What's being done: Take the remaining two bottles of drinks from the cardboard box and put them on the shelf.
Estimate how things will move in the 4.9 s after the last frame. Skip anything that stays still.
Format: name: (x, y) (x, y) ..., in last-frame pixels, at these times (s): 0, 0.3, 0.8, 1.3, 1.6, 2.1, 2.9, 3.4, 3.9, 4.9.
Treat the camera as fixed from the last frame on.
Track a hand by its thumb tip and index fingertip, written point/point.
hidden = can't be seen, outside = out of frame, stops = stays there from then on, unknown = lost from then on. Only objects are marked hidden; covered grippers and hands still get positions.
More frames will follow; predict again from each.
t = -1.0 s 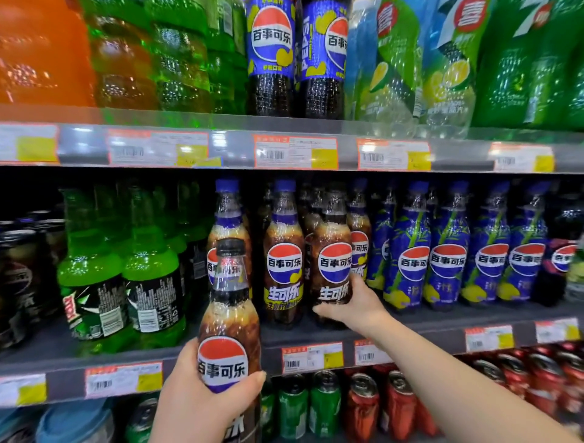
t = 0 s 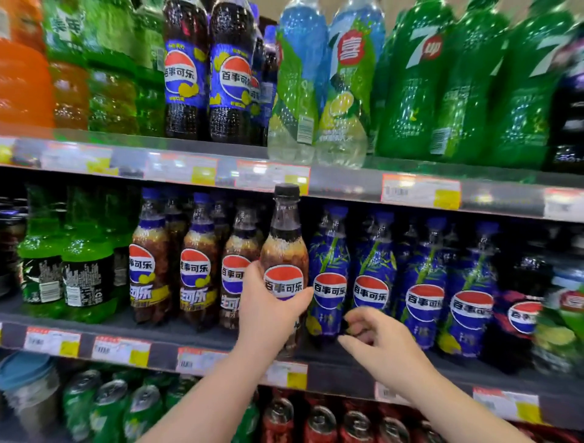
black-capped Pepsi bottle: (285, 269) (289, 274) (290, 274) (290, 275) (293, 275) (293, 274) (288, 274) (278, 273) (281, 273) (256, 267)
left hand: (313, 288)/(270, 255) (315, 291)/(281, 268) (319, 293)/(274, 261) (303, 310)/(273, 275) (301, 313)/(270, 273) (299, 318)/(275, 281) (257, 294)/(225, 237) (249, 293)/(220, 241) (252, 294)/(222, 243) (173, 285)/(135, 233)
right hand: (337, 338)/(341, 325) (335, 344)/(341, 332) (319, 342)/(324, 332) (313, 342)/(315, 334) (316, 340)/(318, 335) (319, 341)/(320, 335) (279, 286)/(313, 233) (270, 287)/(305, 241) (268, 293)/(307, 246) (172, 251)/(221, 211)

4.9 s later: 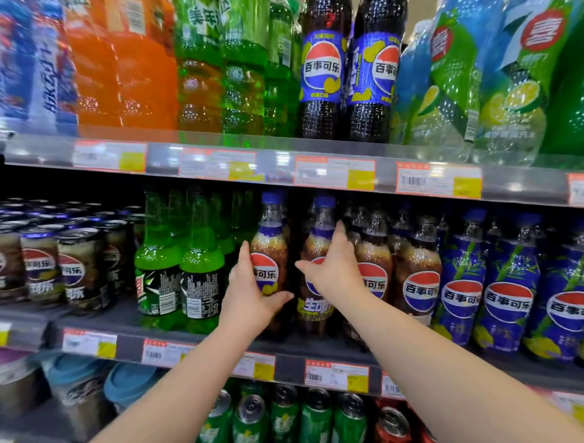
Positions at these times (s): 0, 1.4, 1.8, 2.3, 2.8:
left hand: (293, 295)/(244, 240) (289, 302)/(237, 243) (303, 300)/(263, 238) (279, 302)/(251, 244) (278, 307)/(241, 250)
right hand: (296, 259)/(338, 215) (316, 257)/(336, 205) (354, 279)/(392, 225) (355, 280)/(390, 228) (406, 280)/(434, 236)

